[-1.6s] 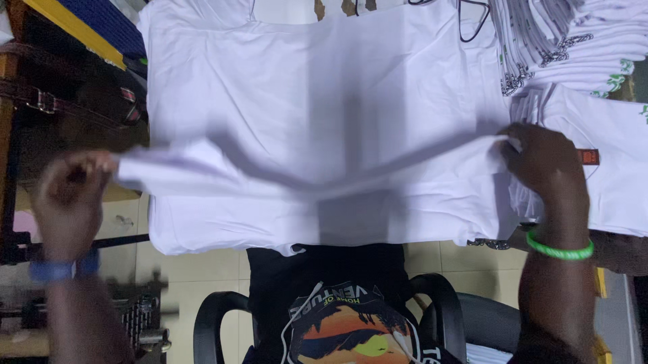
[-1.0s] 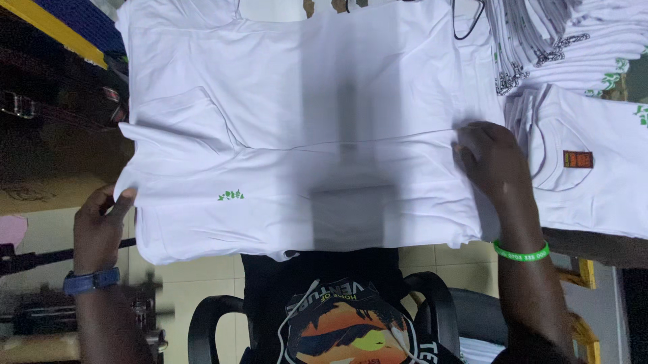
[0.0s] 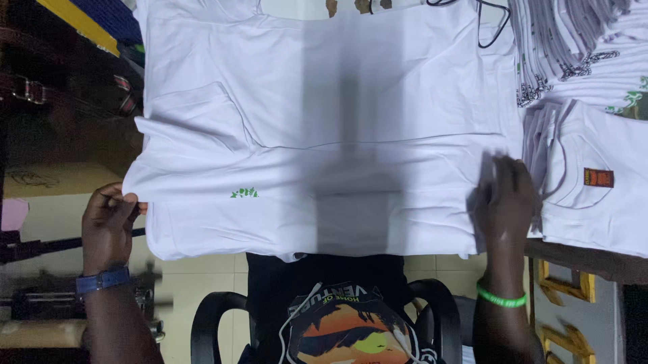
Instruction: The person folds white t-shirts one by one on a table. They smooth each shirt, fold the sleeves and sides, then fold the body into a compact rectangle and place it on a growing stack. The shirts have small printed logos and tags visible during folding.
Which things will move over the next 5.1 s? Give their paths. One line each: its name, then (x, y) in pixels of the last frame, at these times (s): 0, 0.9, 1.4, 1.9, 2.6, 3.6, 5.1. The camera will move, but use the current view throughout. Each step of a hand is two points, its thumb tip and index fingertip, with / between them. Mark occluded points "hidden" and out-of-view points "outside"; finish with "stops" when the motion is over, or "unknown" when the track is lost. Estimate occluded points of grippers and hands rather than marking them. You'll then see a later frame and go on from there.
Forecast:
white t-shirt with green print: (319, 126) (326, 138) (310, 133) (315, 125) (317, 121) (328, 143) (333, 122)
left hand: (132, 197)/(126, 188) (136, 208)/(131, 211) (133, 220)/(128, 210) (139, 213)/(144, 206) (133, 208)/(133, 198) (145, 220)/(146, 211) (272, 152)/(268, 143)
right hand: (488, 188)/(495, 157) (495, 203)/(499, 204) (307, 170)/(312, 167) (193, 134)/(191, 106) (200, 113)/(218, 87) (280, 133)/(275, 96) (480, 151)/(488, 139)

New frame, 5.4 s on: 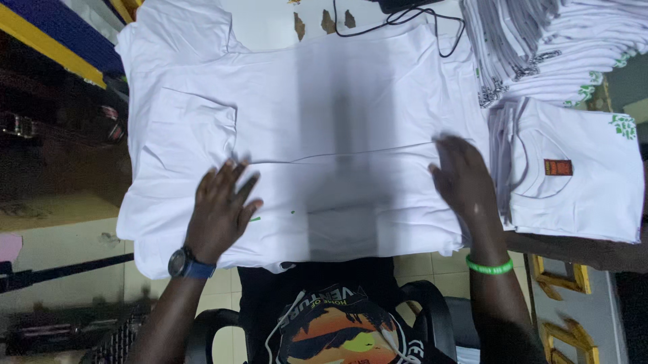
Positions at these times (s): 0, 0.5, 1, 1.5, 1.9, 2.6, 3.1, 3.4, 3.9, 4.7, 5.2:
white t-shirt with green print: (309, 136) (308, 142) (306, 144) (299, 142) (297, 142) (299, 141) (319, 130) (313, 132) (286, 137) (290, 140) (299, 138)
left hand: (264, 201)/(259, 175) (207, 231)/(207, 215) (180, 235)/(183, 229) (122, 240)/(105, 233) (130, 240)/(125, 243) (107, 237)/(89, 218) (176, 116)/(159, 107) (164, 112)/(154, 109) (115, 207)/(123, 196) (130, 216)/(131, 205) (149, 102)/(139, 94)
right hand: (430, 164)/(434, 140) (457, 196)/(452, 177) (464, 196)/(464, 190) (466, 197)/(466, 195) (458, 197)/(457, 187) (429, 188)/(431, 179) (236, 136)/(243, 116) (218, 129)/(228, 109) (212, 201)/(204, 198) (266, 194)/(264, 186) (411, 100)/(408, 84)

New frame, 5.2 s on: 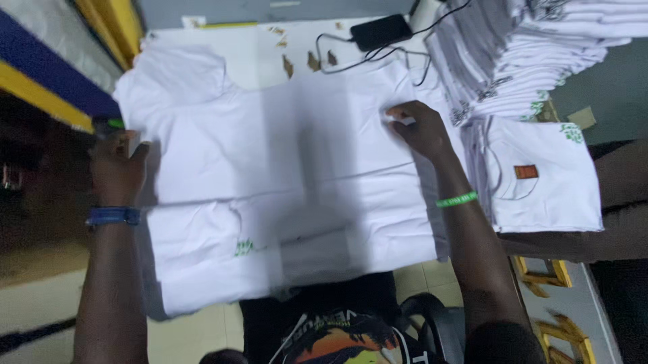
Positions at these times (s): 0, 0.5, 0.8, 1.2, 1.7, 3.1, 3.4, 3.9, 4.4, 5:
white t-shirt with green print: (294, 167) (294, 163) (295, 162) (299, 180) (299, 183) (298, 183) (293, 184) (302, 191) (300, 185) (309, 183)
left hand: (147, 144)/(137, 136) (140, 110)/(131, 107) (123, 107)/(113, 102) (123, 188)/(121, 180) (144, 196)/(148, 184) (135, 148)/(134, 152) (144, 147)/(136, 144) (140, 233)/(142, 221) (148, 205)/(141, 198) (133, 167)/(131, 166)
right hand: (393, 125)/(389, 112) (400, 80)/(392, 68) (408, 79)/(414, 67) (436, 125)/(435, 114) (431, 125)/(428, 117) (418, 106)/(421, 97) (398, 104)/(404, 96) (236, 210)/(213, 171) (236, 245)/(226, 208) (228, 172)/(227, 161)

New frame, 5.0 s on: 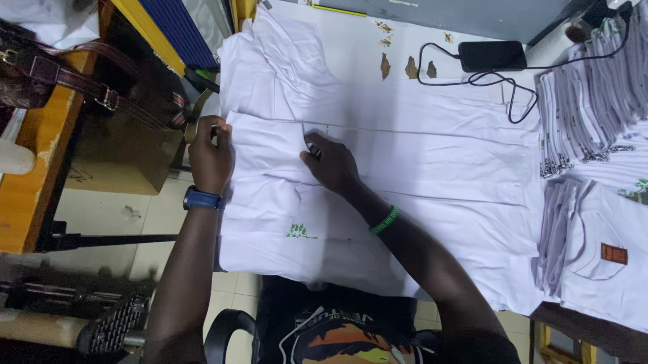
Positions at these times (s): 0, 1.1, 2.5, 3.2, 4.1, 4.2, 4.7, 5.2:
white t-shirt with green print: (375, 187) (378, 190) (364, 181) (360, 185) (316, 191) (316, 191) (312, 189) (318, 187)
left hand: (223, 123)/(221, 122) (234, 150)/(216, 138) (530, 261)/(531, 256) (512, 225)/(505, 211) (344, 228)/(333, 218) (340, 228)/(335, 222) (330, 236)/(323, 238) (398, 254)/(396, 246)
right hand: (303, 154)/(303, 142) (325, 168)/(322, 151) (534, 146)/(538, 136) (520, 129)/(535, 133) (337, 127)/(333, 125) (340, 129)/(338, 122) (328, 127)/(328, 123) (372, 123)/(375, 116)

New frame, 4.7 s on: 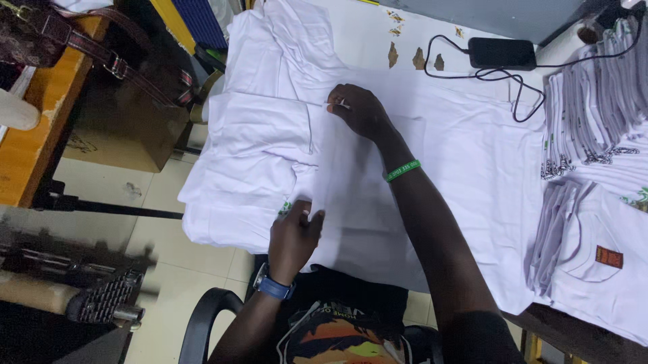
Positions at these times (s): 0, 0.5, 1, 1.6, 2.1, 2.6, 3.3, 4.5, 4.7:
white t-shirt with green print: (309, 167) (315, 165) (318, 165) (327, 164) (378, 179) (315, 173) (312, 170) (380, 141) (381, 142)
left hand: (322, 214)/(315, 215) (388, 236)/(388, 229) (423, 243)/(426, 226) (438, 230)/(440, 232) (472, 255)/(477, 254) (286, 220)/(271, 211) (257, 192)/(244, 195) (328, 197)/(336, 189) (322, 198)/(333, 190)
right hand: (330, 108)/(331, 104) (375, 107)/(378, 100) (414, 122)/(419, 119) (436, 123)/(438, 114) (503, 131)/(504, 120) (315, 102)/(305, 93) (278, 107)/(274, 97) (429, 195)/(423, 182) (431, 201)/(425, 187)

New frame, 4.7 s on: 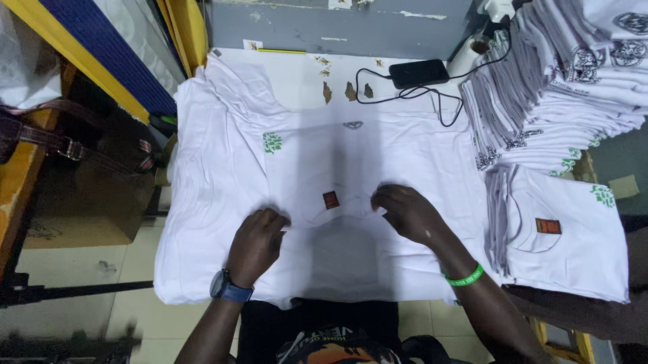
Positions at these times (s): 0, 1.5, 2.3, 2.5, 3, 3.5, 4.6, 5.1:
white t-shirt with green print: (322, 172) (319, 174) (525, 193) (611, 220) (571, 237) stops
white t-shirt: (410, 162) (410, 162) (410, 162) (410, 162) (410, 162) (410, 162) (314, 173) (316, 137)
left hand: (280, 234)/(288, 224) (287, 167)/(264, 165) (473, 166)/(471, 143) (579, 157)/(597, 137) (523, 191)/(500, 190) (502, 181)/(492, 174) (310, 298)/(315, 284) (350, 298)/(348, 287)
right hand: (380, 214)/(371, 203) (346, 151)/(363, 143) (556, 200)/(599, 212) (641, 263)/outside (581, 268)/(572, 274) (564, 275)/(538, 295) (414, 296)/(402, 277) (415, 290)/(408, 280)

